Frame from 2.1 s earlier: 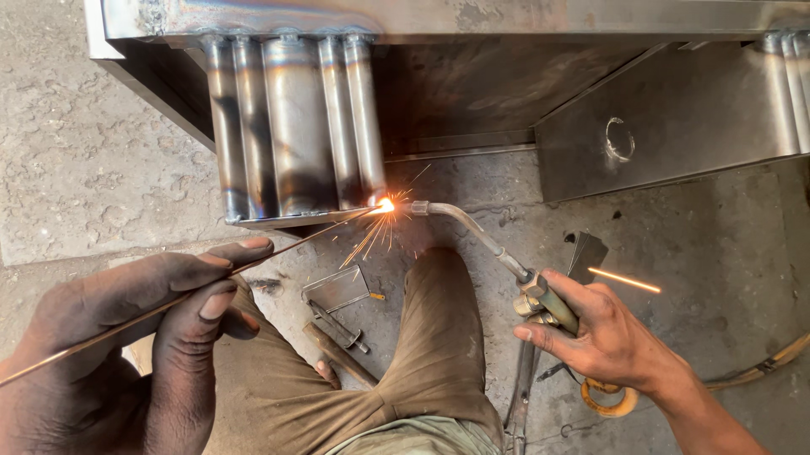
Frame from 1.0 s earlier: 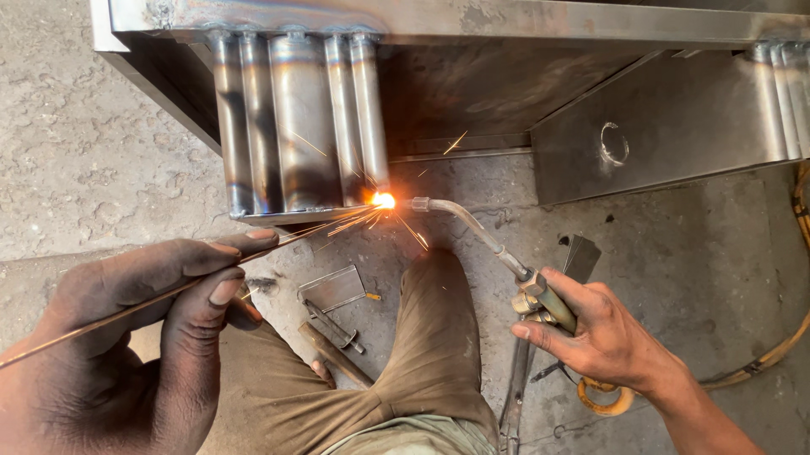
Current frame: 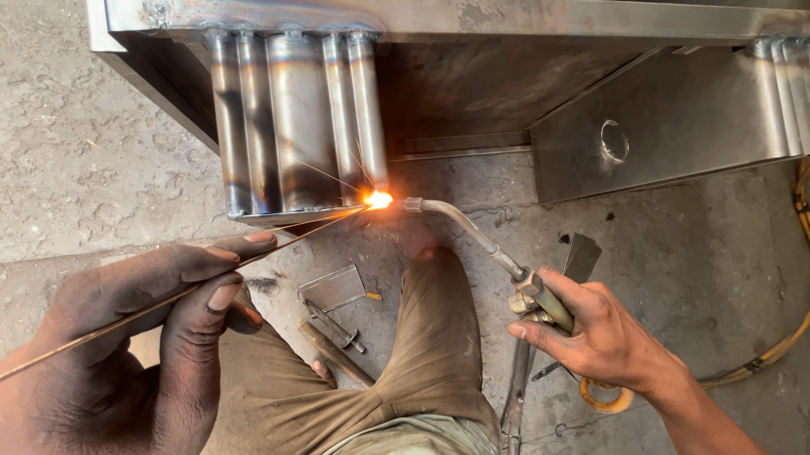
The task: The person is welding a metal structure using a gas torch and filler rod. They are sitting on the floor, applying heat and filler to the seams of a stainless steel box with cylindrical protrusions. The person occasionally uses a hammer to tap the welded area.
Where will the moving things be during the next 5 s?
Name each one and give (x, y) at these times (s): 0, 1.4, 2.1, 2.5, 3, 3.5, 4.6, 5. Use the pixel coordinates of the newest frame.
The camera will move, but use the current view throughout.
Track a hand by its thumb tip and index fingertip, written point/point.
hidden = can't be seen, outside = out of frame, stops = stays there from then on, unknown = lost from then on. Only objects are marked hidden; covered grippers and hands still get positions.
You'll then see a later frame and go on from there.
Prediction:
gas welding torch: (518, 272) (515, 285) (511, 289) (509, 292) (508, 292) (510, 293) (479, 284) (477, 274)
thin filler rod: (190, 291) (304, 350) (308, 343) (318, 344) (317, 342) (321, 356) (348, 325) (357, 320)
left hand: (223, 281)/(196, 257) outside/(260, 423) (261, 454)/(260, 399) outside/(283, 415) outside/(289, 412) (271, 452)/(288, 412) (335, 442)/(332, 393) (343, 430)/(337, 376)
right hand: (514, 334)/(520, 304) (520, 343)/(521, 301) (516, 347)/(515, 304) (513, 350)/(509, 306) (513, 349)/(509, 308) (510, 350)/(511, 310) (485, 334)/(492, 312) (477, 322)/(482, 302)

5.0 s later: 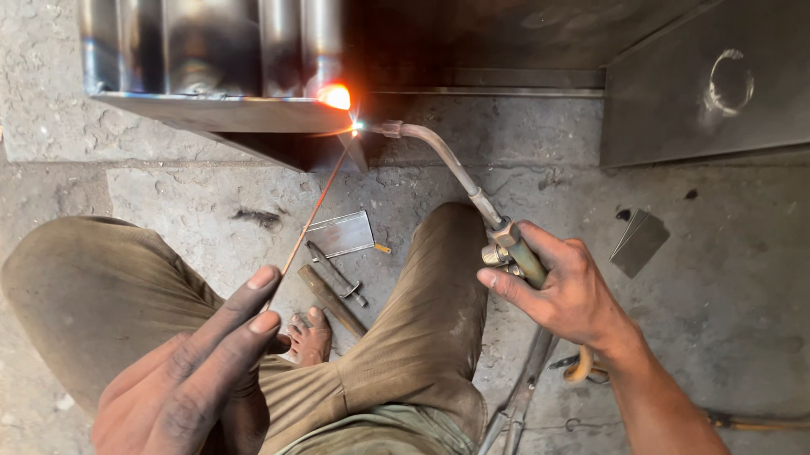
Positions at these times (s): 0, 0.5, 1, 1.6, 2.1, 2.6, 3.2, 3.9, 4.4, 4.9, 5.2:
left hand: (260, 365)/(252, 302) (261, 360)/(248, 309) (254, 366)/(245, 308) (263, 339)/(253, 314) (261, 330)/(250, 311) (261, 329)/(249, 310) (259, 331)/(250, 303) (260, 321)/(254, 296) (253, 319)/(249, 298) (243, 314)/(240, 301) (248, 306)/(237, 298)
right hand: (486, 280)/(499, 258) (486, 263)/(503, 264) (486, 260)/(501, 261) (489, 263)/(503, 259) (491, 263)/(507, 260) (485, 268)/(491, 232) (487, 264)/(499, 258) (490, 264)/(497, 257) (487, 265)/(497, 254) (487, 265)/(505, 260) (485, 267)/(501, 260)

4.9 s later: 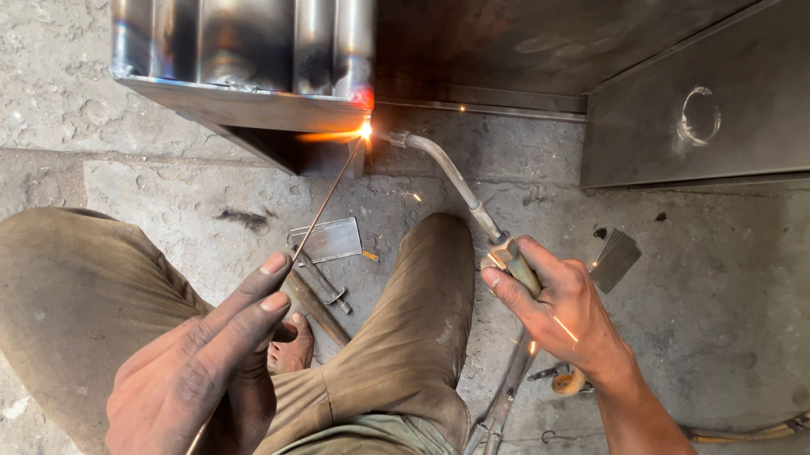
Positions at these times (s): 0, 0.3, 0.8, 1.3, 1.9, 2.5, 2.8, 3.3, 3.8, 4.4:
gas welding torch: (496, 235) (495, 236) (495, 238) (500, 239) (497, 239) (497, 244) (500, 246) (602, 244) (659, 284) (662, 303)
thin filler rod: (302, 244) (300, 243) (306, 246) (307, 246) (305, 246) (306, 243) (289, 215) (261, 212) stops
wooden-handled ball-peen hammer: (319, 311) (319, 311) (319, 311) (319, 311) (319, 311) (319, 311) (319, 311) (319, 311) (349, 326) (283, 307)
left hand: (260, 306)/(264, 291) (266, 298)/(262, 288) (270, 309)/(277, 290) (269, 315)/(274, 288) (273, 315)/(273, 288) (270, 285)/(277, 267) (320, 225)/(328, 221) (331, 287)/(338, 274) (336, 301)/(345, 288) (288, 303)/(271, 273)
right hand: (489, 275)/(505, 272) (488, 277)/(502, 271) (488, 277)/(503, 276) (493, 279)/(506, 274) (491, 281)/(503, 272) (489, 282)/(502, 275) (494, 285)/(507, 278) (576, 276)/(583, 267) (617, 314)/(615, 320) (617, 329)/(616, 337)

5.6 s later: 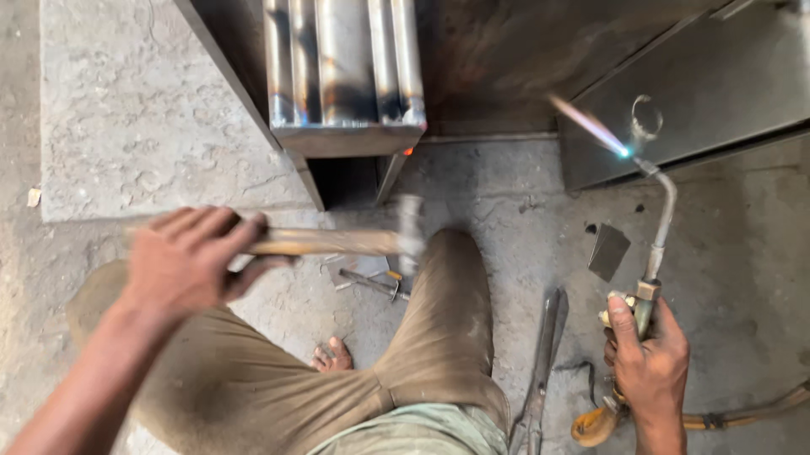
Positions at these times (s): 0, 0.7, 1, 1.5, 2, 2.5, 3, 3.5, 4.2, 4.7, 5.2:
gas welding torch: (651, 277) (694, 310) (713, 302) (736, 373) outside outside outside (731, 111) (776, 101) (720, 103) (719, 80)
thin filler rod: (290, 237) (290, 237) (302, 260) (411, 248) (417, 246) (424, 244) (433, 241) stops
wooden-handled ball-peen hammer: (304, 240) (490, 256) stops
rectangular steel plate: (609, 252) (609, 252) (609, 252) (609, 252) (609, 252) (609, 252) (591, 243) (607, 318) (532, 412) (635, 179) (658, 150)
left hand: (281, 253)/(260, 213) (320, 263)/(313, 262) (252, 283)/(249, 278) (331, 272)/(321, 270) (436, 197)/(420, 204) (506, 280)/(507, 269) (499, 265)/(488, 252) (454, 318)/(426, 273) (448, 343)/(389, 263) (620, 154)/(548, 147) (648, 125)/(578, 130)
right hand: (615, 300)/(618, 313) (660, 322)/(657, 343) (686, 307)/(678, 323) (709, 370)/(695, 384) outside outside (807, 116)/(804, 128) (713, 110)/(712, 109) (736, 132)/(742, 134) (688, 128)/(692, 124) (660, 128)/(691, 114)

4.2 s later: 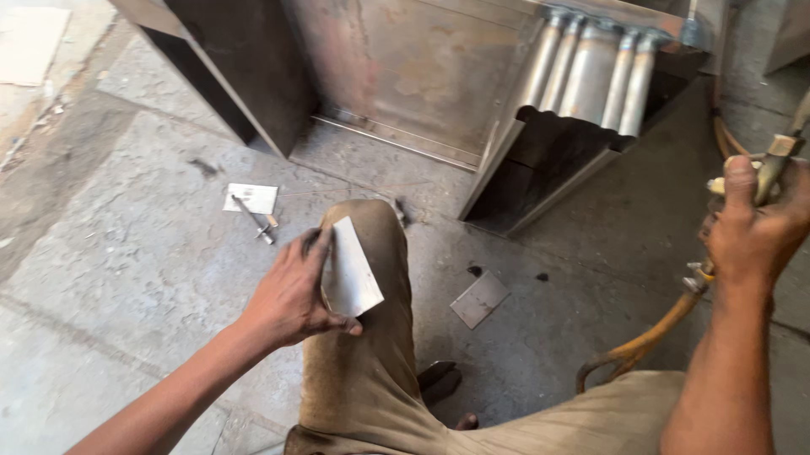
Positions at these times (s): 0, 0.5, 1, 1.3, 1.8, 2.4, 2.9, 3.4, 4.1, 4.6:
gas welding torch: (785, 139) (718, 124) (717, 97) (705, 106) (708, 108) (701, 110) (705, 114) (726, 109) (728, 114) (713, 120)
wooden-handled ball-peen hammer: (427, 215) (427, 215) (427, 215) (427, 215) (427, 215) (427, 215) (427, 215) (322, 238) (479, 205) (508, 177)
rectangular steel plate: (351, 269) (584, 131) (625, 117) (628, 123) (628, 123) (625, 129) (619, 130) (614, 127) (605, 137) (591, 144)
left hand: (358, 339)/(327, 221) (602, 164)/(518, 113) (638, 142)/(554, 106) (640, 152)/(565, 112) (641, 156)/(568, 112) (637, 155)/(572, 120) (629, 154)/(566, 114) (363, 230)/(350, 212) (509, 243)/(488, 211) (517, 205)/(500, 170)
right hand: (737, 168)/(747, 181) (680, 144)/(687, 148) (649, 138)/(686, 136) (633, 142)/(678, 139) (631, 142)/(678, 143) (624, 144)/(673, 142) (620, 144)/(674, 144) (629, 140)/(690, 138) (626, 152)/(693, 146) (621, 162)/(694, 152)

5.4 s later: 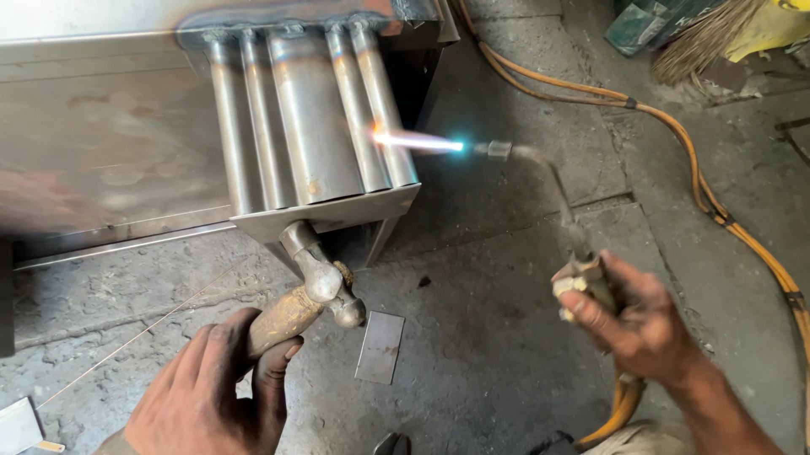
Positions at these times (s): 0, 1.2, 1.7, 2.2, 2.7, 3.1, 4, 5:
gas welding torch: (580, 250) (568, 269) (568, 274) (567, 273) (569, 272) (591, 249) (508, 276) (594, 275)
wooden-handled ball-peen hammer: (268, 329) (266, 326) (268, 331) (269, 332) (270, 334) (262, 341) (196, 389) (154, 395)
left hand: (284, 341)/(243, 310) (283, 343)/(238, 312) (284, 346)/(240, 317) (285, 343)/(244, 319) (288, 344)/(244, 320) (286, 345)/(241, 319) (298, 351)/(260, 319) (288, 340)/(257, 310)
right hand: (571, 303)/(562, 292) (567, 321)/(560, 290) (570, 329)/(582, 257) (566, 326)/(576, 261) (568, 326)/(579, 260) (579, 295)/(577, 274) (506, 324)/(513, 301) (581, 358)/(601, 311)

